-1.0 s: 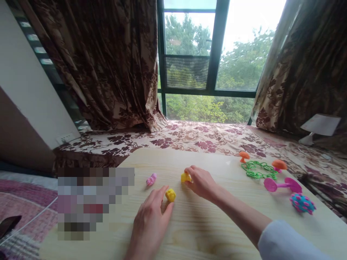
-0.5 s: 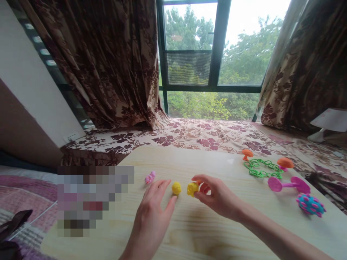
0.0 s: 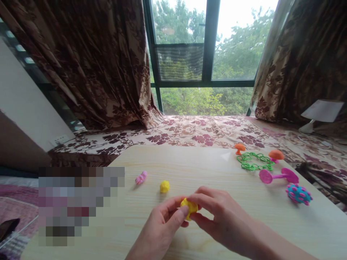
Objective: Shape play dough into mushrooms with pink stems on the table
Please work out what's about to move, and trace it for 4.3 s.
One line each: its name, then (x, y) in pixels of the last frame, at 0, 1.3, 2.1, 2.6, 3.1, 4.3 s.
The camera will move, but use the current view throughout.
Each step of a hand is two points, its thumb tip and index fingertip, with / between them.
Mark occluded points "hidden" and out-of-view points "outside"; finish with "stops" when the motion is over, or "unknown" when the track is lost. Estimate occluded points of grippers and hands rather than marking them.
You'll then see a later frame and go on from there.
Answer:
large yellow play dough lump: (189, 208) (208, 234) (189, 223) (180, 218) (163, 223) (209, 230)
small yellow play dough piece: hidden hidden (229, 237) (227, 189) (224, 184) (224, 184)
right hand: (195, 216)/(189, 215) (218, 252)/(210, 231) (232, 239)/(227, 240) (229, 191)/(220, 184) (232, 189)/(223, 178) (211, 243)/(203, 225)

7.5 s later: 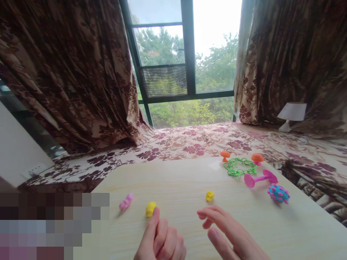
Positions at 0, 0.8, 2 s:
large yellow play dough lump: hidden (168, 236) (183, 231)
left hand: (161, 210)/(154, 251) (170, 220)/(168, 220) (176, 208)/(174, 224)
right hand: (211, 235)/(201, 216) (211, 247)/(198, 239) (215, 253)/(207, 258)

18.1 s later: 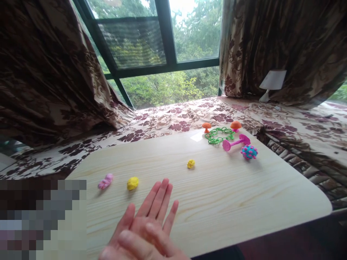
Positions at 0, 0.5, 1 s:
left hand: (145, 203)/(163, 185) (152, 199)/(168, 180) (152, 206)/(172, 185)

